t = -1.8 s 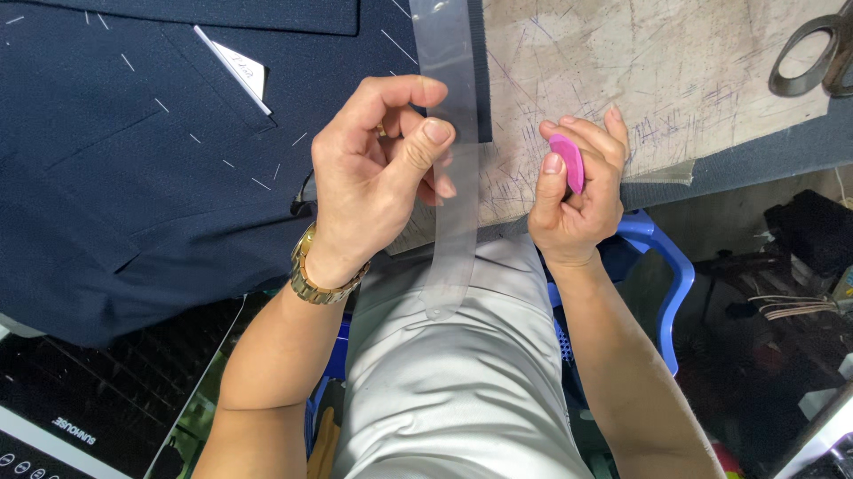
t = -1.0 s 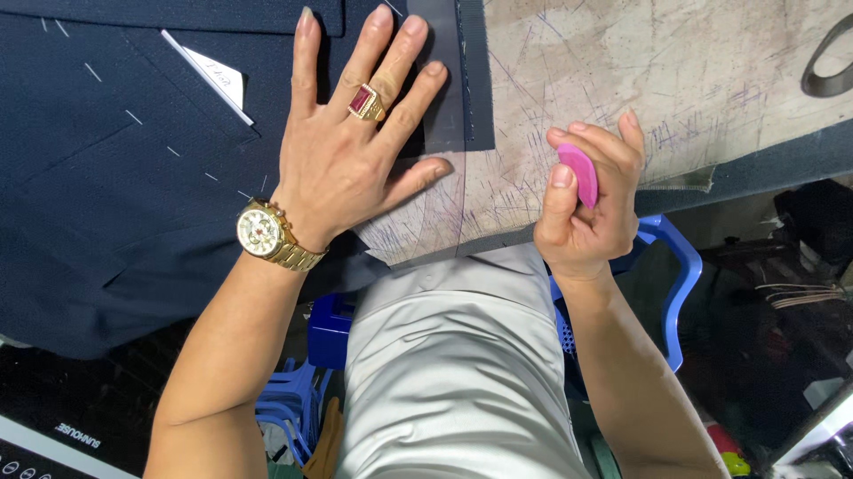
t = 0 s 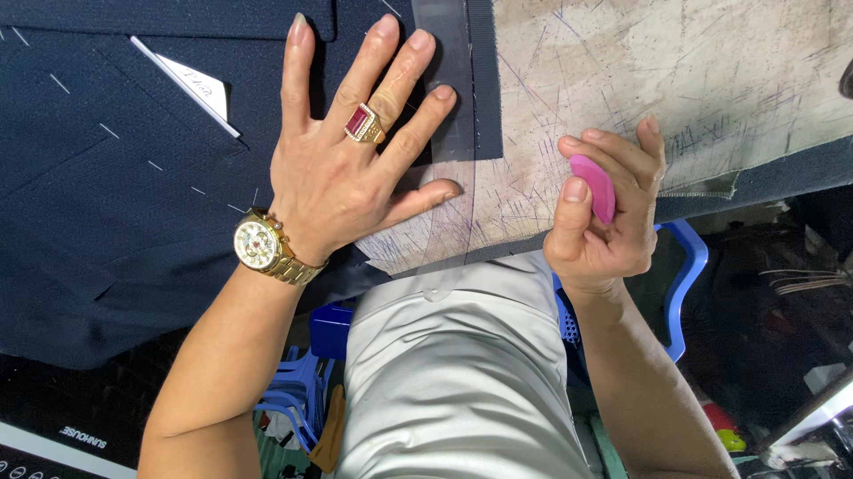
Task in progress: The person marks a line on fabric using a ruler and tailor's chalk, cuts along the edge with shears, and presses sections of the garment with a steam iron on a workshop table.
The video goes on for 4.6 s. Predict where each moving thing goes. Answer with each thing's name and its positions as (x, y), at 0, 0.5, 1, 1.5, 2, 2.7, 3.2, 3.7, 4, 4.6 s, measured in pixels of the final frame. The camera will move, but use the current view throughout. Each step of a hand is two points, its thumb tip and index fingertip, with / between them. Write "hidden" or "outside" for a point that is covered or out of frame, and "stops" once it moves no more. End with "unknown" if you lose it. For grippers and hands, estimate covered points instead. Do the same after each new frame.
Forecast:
translucent curved ruler: (454, 120) (456, 124) (447, 93) (434, 53) (441, 57) (443, 64) (445, 63) (446, 69) (445, 72) (442, 76)
pink tailor's chalk: (596, 186) (595, 186) (483, 251) (475, 244) stops
left hand: (463, 197)/(456, 88) (467, 198)/(452, 87) (448, 157)/(436, 28) (450, 137)/(437, 21) (453, 135)/(443, 18) (456, 143)/(441, 16) stops
right hand: (582, 179)/(577, 165) (582, 177)/(576, 166) (484, 258)/(493, 243) (468, 262)/(473, 239) (474, 247)/(475, 238) (474, 241)/(477, 237) stops

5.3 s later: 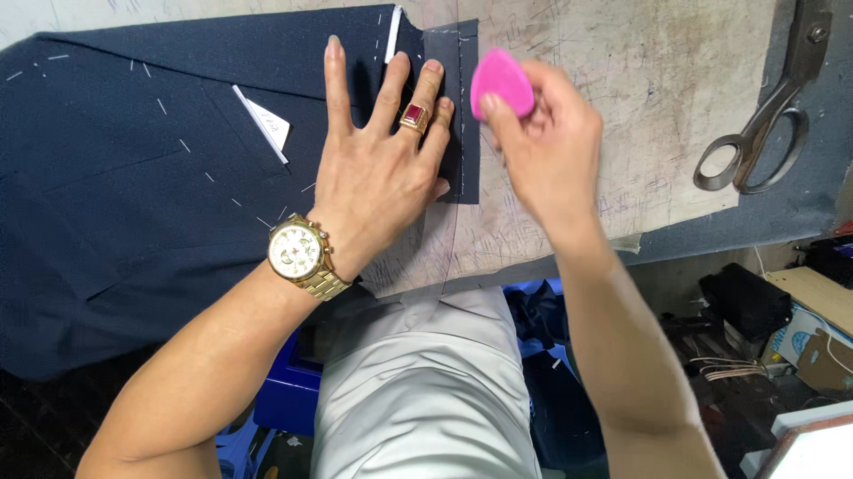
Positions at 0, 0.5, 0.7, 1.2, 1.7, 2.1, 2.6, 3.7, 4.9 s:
translucent curved ruler: (446, 120) (447, 92) (449, 92) (450, 95) (438, 115) (425, 119) (336, 94) (136, 146) (136, 146)
pink tailor's chalk: (501, 84) (483, 22) (481, 24) (479, 124) (597, 217) stops
large metal shears: (786, 88) (786, 88) (786, 88) (786, 88) (786, 88) (786, 88) (786, 88) (751, 138) (490, 311)
left hand: (442, 183)/(447, 100) (437, 124)/(440, 107) (437, 138)/(442, 103) (441, 163)/(445, 100) (419, 196)/(433, 140) (431, 244)/(398, 247) (308, 252)/(306, 241) (403, 274)/(416, 271) (419, 228)/(416, 224)
right hand: (495, 101)/(502, 82) (476, 22)/outside (475, 20)/(471, 15) (478, 140)/(477, 108) (592, 236)/(613, 205) (513, 360)/(507, 352) (572, 372)/(558, 362) (710, 229)/(721, 204) (475, 370)/(469, 342)

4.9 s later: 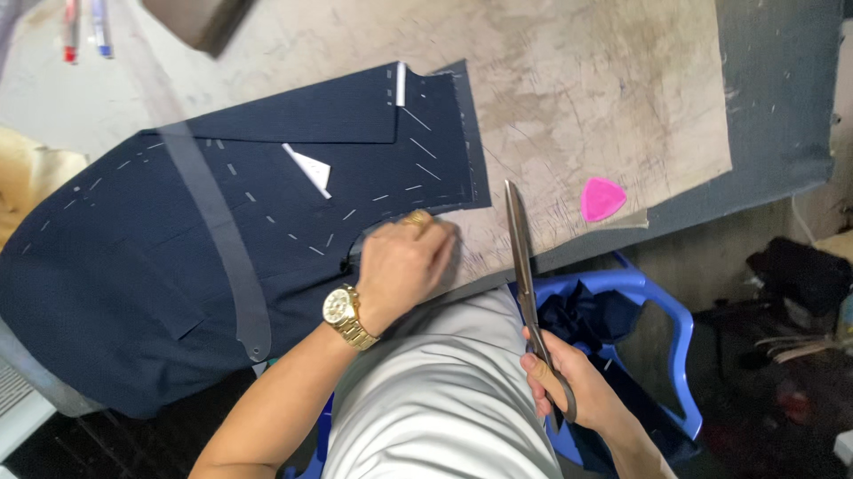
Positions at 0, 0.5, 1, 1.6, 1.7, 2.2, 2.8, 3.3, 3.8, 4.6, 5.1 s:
large metal shears: (528, 299) (528, 294) (519, 291) (511, 309) (510, 308) (508, 302) (507, 300) (500, 288) (492, 275) stops
left hand: (453, 233)/(449, 231) (465, 214)/(465, 212) (475, 199)/(474, 193) (464, 190)/(458, 181) (463, 188)/(458, 181) (457, 188)/(454, 182) (462, 190)/(453, 184) (451, 194)/(459, 190) (454, 196)/(462, 194) stops
right hand: (524, 358)/(514, 336) (521, 361)/(511, 337) (516, 364)/(509, 339) (520, 382)/(508, 359) (521, 379)/(507, 356) (520, 369)/(507, 352) (518, 368)/(508, 347) (506, 357)/(500, 330) (487, 339)/(491, 323) (478, 335)/(484, 322) (478, 334)/(486, 330)

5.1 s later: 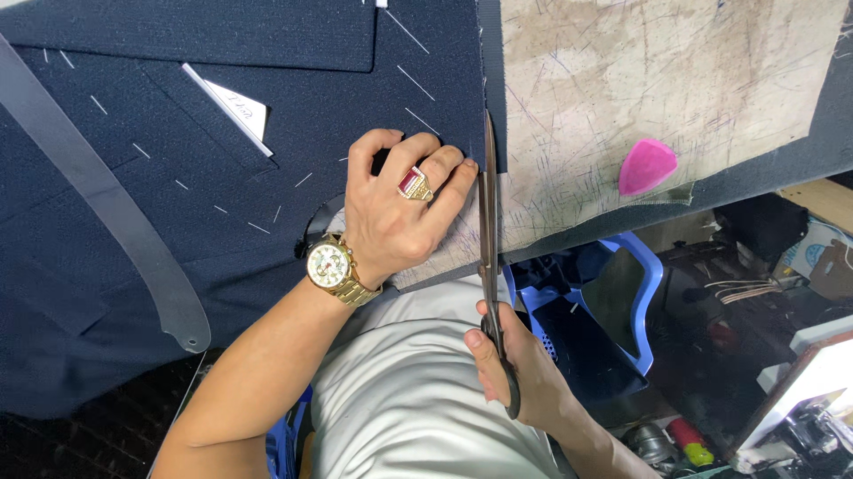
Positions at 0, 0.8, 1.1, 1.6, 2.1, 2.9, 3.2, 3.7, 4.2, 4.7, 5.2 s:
large metal shears: (489, 266) (488, 248) (488, 249) (487, 226) (493, 228) (544, 210) (521, 290) (496, 286) (485, 263) (484, 262) (487, 253)
left hand: (460, 172)/(470, 167) (461, 172)/(471, 166) (460, 171)/(472, 167) (460, 173)/(473, 167) (460, 173)/(475, 165) (466, 171)/(473, 160) (434, 162)/(457, 148) (454, 180)/(464, 147) (456, 163)/(466, 165) stops
right hand: (469, 333)/(473, 315) (469, 318)/(471, 301) (471, 318)/(474, 311) (468, 301)/(469, 283) (474, 297)/(477, 290) (502, 294)/(501, 276) (526, 357)/(517, 343) (505, 363)/(483, 334) (475, 334)/(468, 315) (468, 330)/(467, 315) (471, 326)/(466, 308)

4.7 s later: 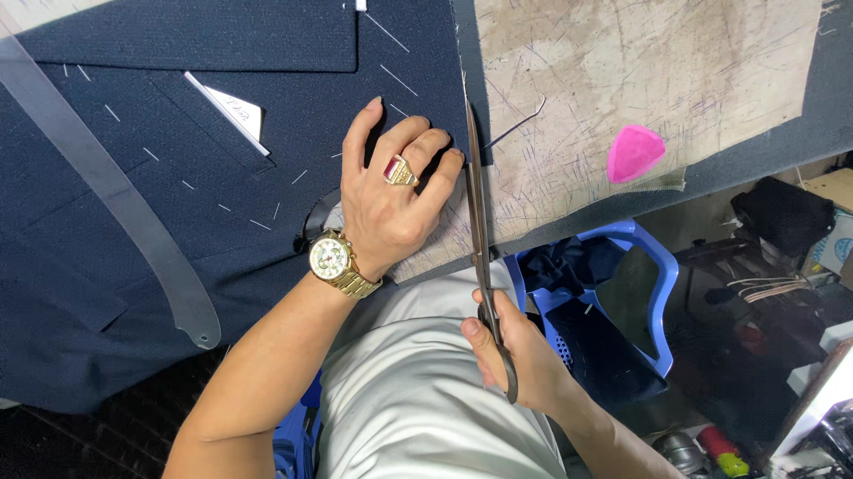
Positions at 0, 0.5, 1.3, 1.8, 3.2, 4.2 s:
large metal shears: (481, 255) (481, 246) (481, 214) (482, 198) (674, 229) (619, 180)
left hand: (442, 157)/(453, 157) (438, 155)/(451, 159) (443, 154)/(455, 157) (443, 150)/(454, 156) (519, 176)/(534, 135) (416, 167)/(429, 155)
right hand: (465, 322)/(467, 309) (468, 318)/(465, 302) (465, 291)/(466, 276) (465, 274)/(469, 269) (602, 299)/(597, 279) (630, 229)/(628, 223)

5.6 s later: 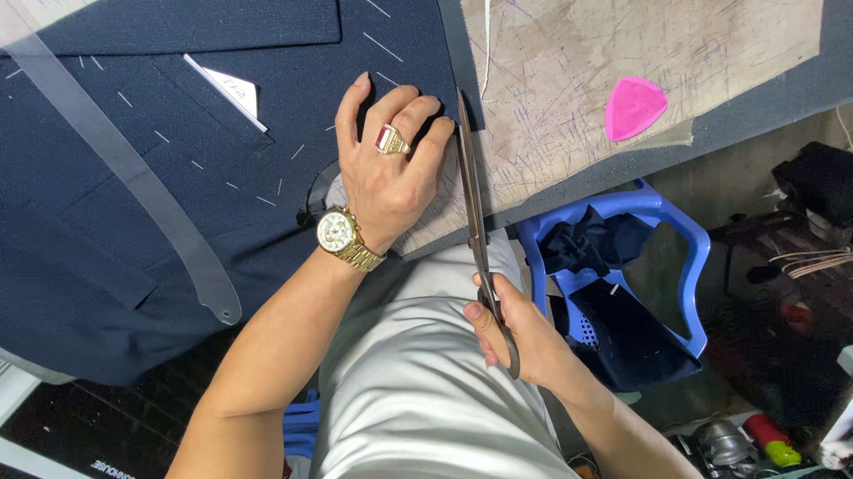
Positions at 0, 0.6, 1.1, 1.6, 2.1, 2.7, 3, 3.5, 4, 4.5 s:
translucent curved ruler: (128, 162) (128, 162) (128, 162) (21, 173) hidden hidden hidden hidden hidden hidden
large metal shears: (477, 239) (477, 241) (562, 258) outside outside stops
navy jacket panel: (193, 180) (193, 180) (193, 180) (193, 180) (193, 180) (175, 211) outside (56, 147) (51, 156) (105, 160)
left hand: (427, 121)/(445, 124) (428, 121)/(446, 124) (451, 113)/(464, 78) (217, 209)/(201, 215) outside outside outside (84, 351)/(52, 327) (224, 282)/(189, 269) (251, 274)/(251, 264)
right hand: (466, 305)/(468, 294) (461, 302)/(467, 296) (546, 326)/(534, 301) (741, 16)/(835, 13) outside outside (81, 125)/outside (413, 239)/(408, 238) (429, 155)/(439, 133) (428, 121)/(477, 92)

